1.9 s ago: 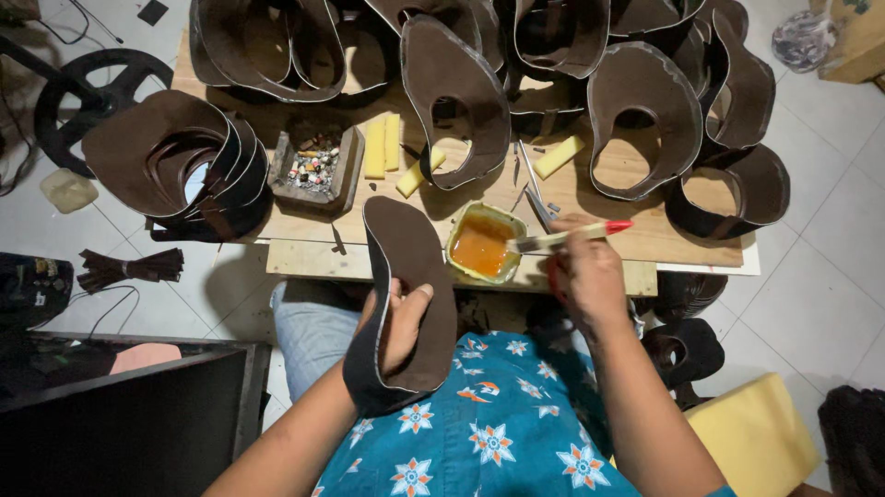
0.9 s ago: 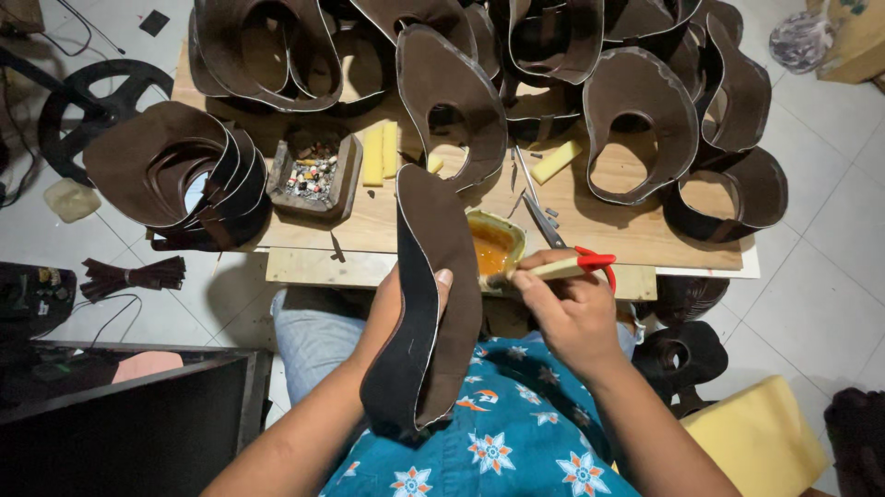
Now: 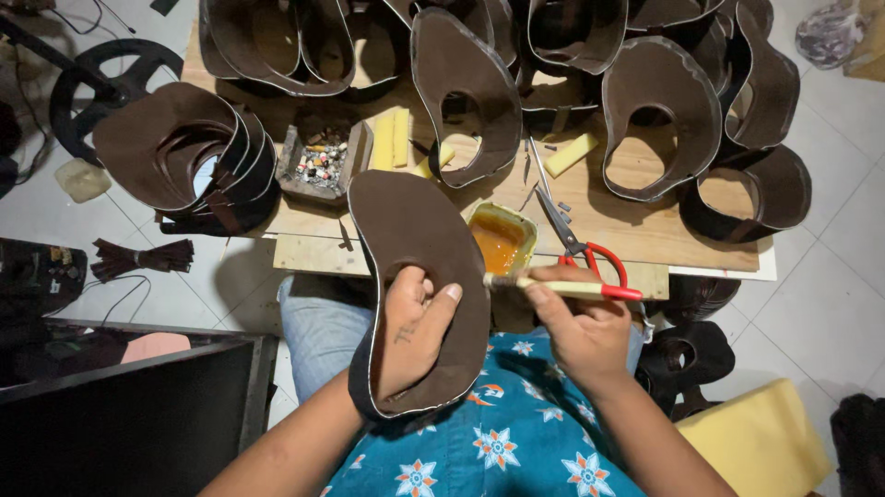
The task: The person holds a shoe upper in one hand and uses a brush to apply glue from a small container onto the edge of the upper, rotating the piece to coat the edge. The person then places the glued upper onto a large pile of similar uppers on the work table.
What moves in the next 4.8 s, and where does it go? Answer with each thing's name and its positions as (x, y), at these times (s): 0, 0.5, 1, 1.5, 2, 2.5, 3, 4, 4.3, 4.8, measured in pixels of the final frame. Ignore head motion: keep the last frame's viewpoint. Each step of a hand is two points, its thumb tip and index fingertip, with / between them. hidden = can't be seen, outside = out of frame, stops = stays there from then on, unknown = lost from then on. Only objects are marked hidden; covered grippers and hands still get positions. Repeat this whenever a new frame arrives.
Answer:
black shoe upper with brown lining: (420, 293) (421, 283) (464, 333) (415, 329) (406, 266) (425, 275) (430, 270) (410, 272) (427, 281) (424, 267)
glue brush with cream handle and red tip: (564, 287) (559, 307) (559, 240) (533, 244) (562, 267) (548, 280) (551, 285) (546, 281) (534, 286) (539, 293)
left hand: (455, 295)/(454, 288) (453, 278)/(444, 273) (431, 293)/(443, 251) (395, 311)/(413, 278) (447, 267)/(467, 269) (454, 271)/(457, 255) (464, 269)/(464, 243) (441, 277)/(453, 260) (443, 286)/(452, 265) (452, 280)/(453, 258)
right hand: (538, 296)/(540, 278) (524, 310)/(527, 294) (540, 242)/(539, 226) (519, 253)/(525, 234) (539, 276)/(537, 257) (519, 287)/(520, 273) (523, 292)/(523, 275) (517, 291)/(521, 275) (506, 297)/(512, 280) (510, 301)/(515, 280)

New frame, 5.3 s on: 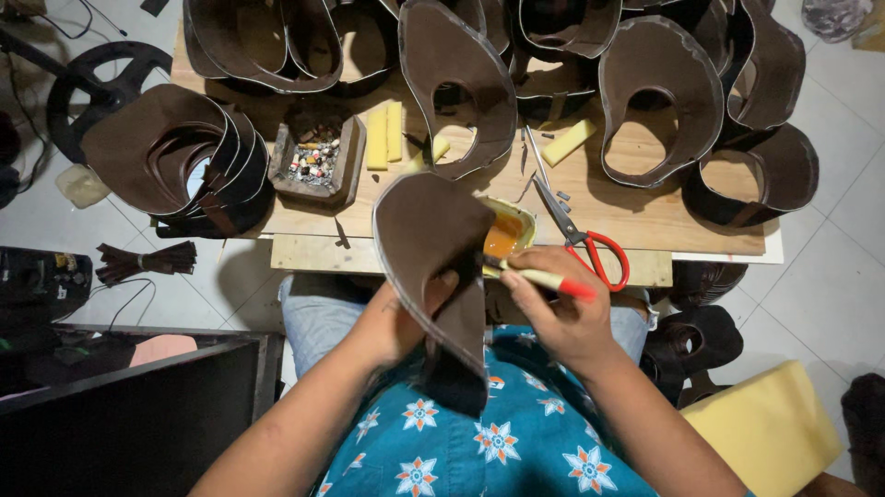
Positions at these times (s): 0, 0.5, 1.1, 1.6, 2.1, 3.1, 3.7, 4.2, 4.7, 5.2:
black shoe upper with brown lining: (436, 283) (418, 276) (415, 279) (447, 293) (423, 288) (455, 282) (565, 301) (480, 285) (414, 325) (438, 307)
glue brush with cream handle and red tip: (539, 276) (529, 287) (538, 279) (513, 294) (513, 299) (548, 263) (553, 275) (556, 285) (523, 240) (547, 274)
left hand: (453, 280)/(464, 269) (455, 288)/(465, 267) (440, 267)/(449, 257) (444, 273)/(442, 247) (432, 262)/(433, 242) (445, 268)/(451, 260) (453, 263)/(460, 247) (441, 248)/(447, 227) (414, 257)/(404, 219) (447, 257)/(442, 228)
right hand: (508, 282)/(515, 262) (501, 293)/(506, 287) (507, 287)/(517, 273) (490, 306)/(496, 299) (491, 310)/(494, 297) (528, 283)/(526, 274) (516, 315)/(531, 260) (525, 310)/(521, 290) (505, 249)/(515, 234) (513, 291)/(515, 275)

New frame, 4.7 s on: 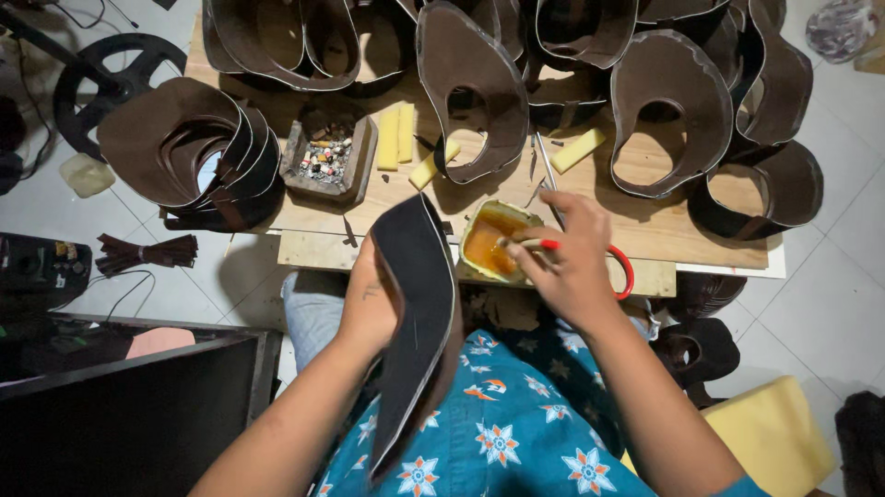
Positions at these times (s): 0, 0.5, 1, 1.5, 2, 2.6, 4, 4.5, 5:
black shoe upper with brown lining: (418, 324) (442, 307) (441, 324) (437, 322) (427, 330) (432, 326) (439, 306) (450, 305) (425, 306)
glue brush with cream handle and red tip: (530, 244) (553, 278) (551, 279) (547, 291) (556, 272) (556, 289) (572, 278) (560, 259) (581, 286)
left hand: (421, 256)/(412, 218) (454, 258)/(449, 229) (442, 248)/(445, 220) (443, 259)/(428, 216) (446, 244)/(452, 230) (446, 248)/(442, 238) (466, 294)/(475, 267) (471, 295)/(462, 273) (461, 306)/(475, 285)
right hand: (511, 252)/(521, 238) (519, 294)/(521, 278) (515, 291)/(519, 273) (514, 301)/(517, 287) (522, 279)/(524, 264) (522, 292)/(525, 283) (540, 279)/(544, 269) (530, 268)/(533, 253) (552, 294)/(550, 278)

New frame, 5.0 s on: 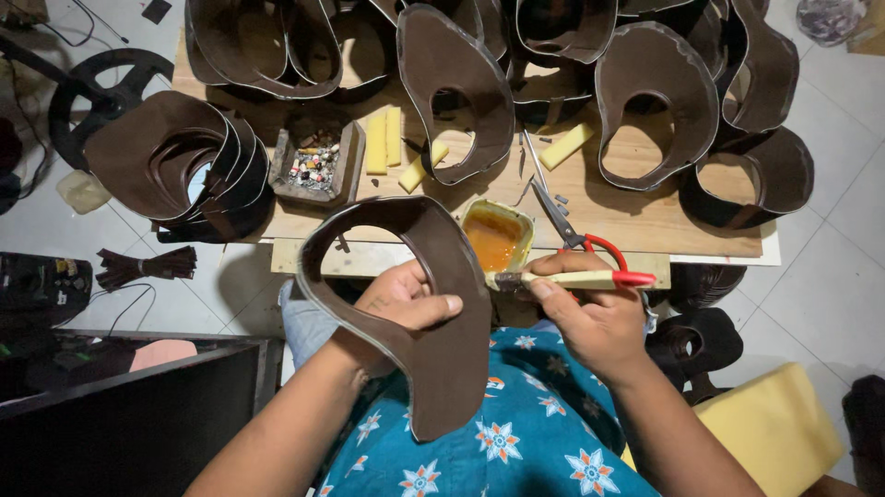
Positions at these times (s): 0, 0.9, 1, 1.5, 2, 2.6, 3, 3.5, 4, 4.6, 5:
black shoe upper with brown lining: (418, 306) (442, 313) (441, 313) (363, 288) (397, 289) (400, 300) (383, 354) (397, 352) (389, 360) (378, 354) (381, 340)
glue brush with cream handle and red tip: (571, 280) (548, 249) (543, 233) (525, 241) (562, 274) (555, 274) (577, 278) (572, 275) (570, 281) (573, 273) (533, 244)
left hand: (453, 305)/(467, 283) (467, 321)/(463, 267) (475, 322)/(457, 292) (408, 255)/(405, 236) (443, 272)/(464, 276) (452, 284)/(467, 280) (451, 309)/(464, 314) (449, 299)/(453, 339) (444, 293)/(456, 331) (443, 312)/(455, 349) (399, 266)/(388, 207)
right hand: (543, 289)/(540, 274) (521, 260)/(519, 242) (523, 235)/(525, 219) (506, 249)/(515, 233) (539, 284)/(535, 266) (522, 285)/(523, 265) (547, 286)/(548, 271) (537, 281)/(538, 265) (539, 289)/(540, 274) (545, 280)/(545, 265) (518, 253)/(524, 237)

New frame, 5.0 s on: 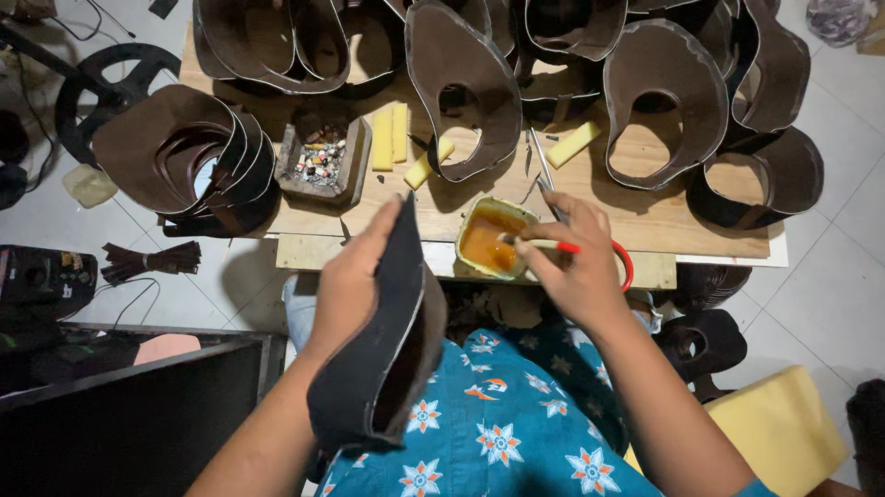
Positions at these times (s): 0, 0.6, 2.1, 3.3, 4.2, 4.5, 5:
black shoe upper with brown lining: (384, 338) (391, 323) (418, 308) (437, 319) (433, 322) (427, 317) (427, 296)
glue brush with cream handle and red tip: (539, 243) (578, 260) (571, 225) (566, 228) (548, 231) (584, 246) (551, 266)
left hand: (403, 264)/(393, 203) (416, 255)/(433, 234) (450, 262)/(462, 237) (470, 286)/(480, 267) (471, 293)/(490, 296) (472, 300)/(487, 296) (464, 281)/(474, 271)
right hand: (524, 252)/(530, 237) (554, 267)/(555, 264) (541, 226)/(541, 216) (540, 233)/(538, 224) (521, 242)/(520, 221) (555, 248)/(557, 236) (525, 274)/(529, 256)

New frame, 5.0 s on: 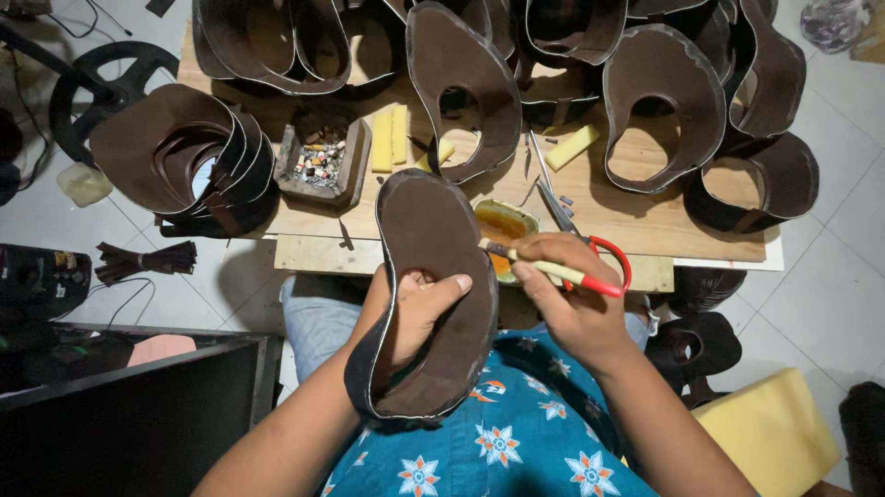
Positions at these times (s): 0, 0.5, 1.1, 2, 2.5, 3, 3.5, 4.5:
black shoe upper with brown lining: (426, 297) (409, 281) (401, 272) (437, 224) (541, 216) (655, 95) outside outside
glue brush with cream handle and red tip: (550, 268) (553, 297) (580, 239) (559, 244) stops
left hand: (463, 282)/(473, 273) (447, 261)/(460, 259) (423, 244)/(431, 244) (441, 177)/(460, 202) (467, 235)/(461, 206) (436, 221)/(430, 222) (449, 228)/(440, 213) (432, 235)/(419, 202)
right hand: (524, 276)/(528, 258) (522, 307)/(522, 296) (580, 229)/(558, 245) (497, 371)/(523, 223) (638, 284)/(555, 242) (712, 177)/(623, 151) outside (617, 190)/(591, 204)

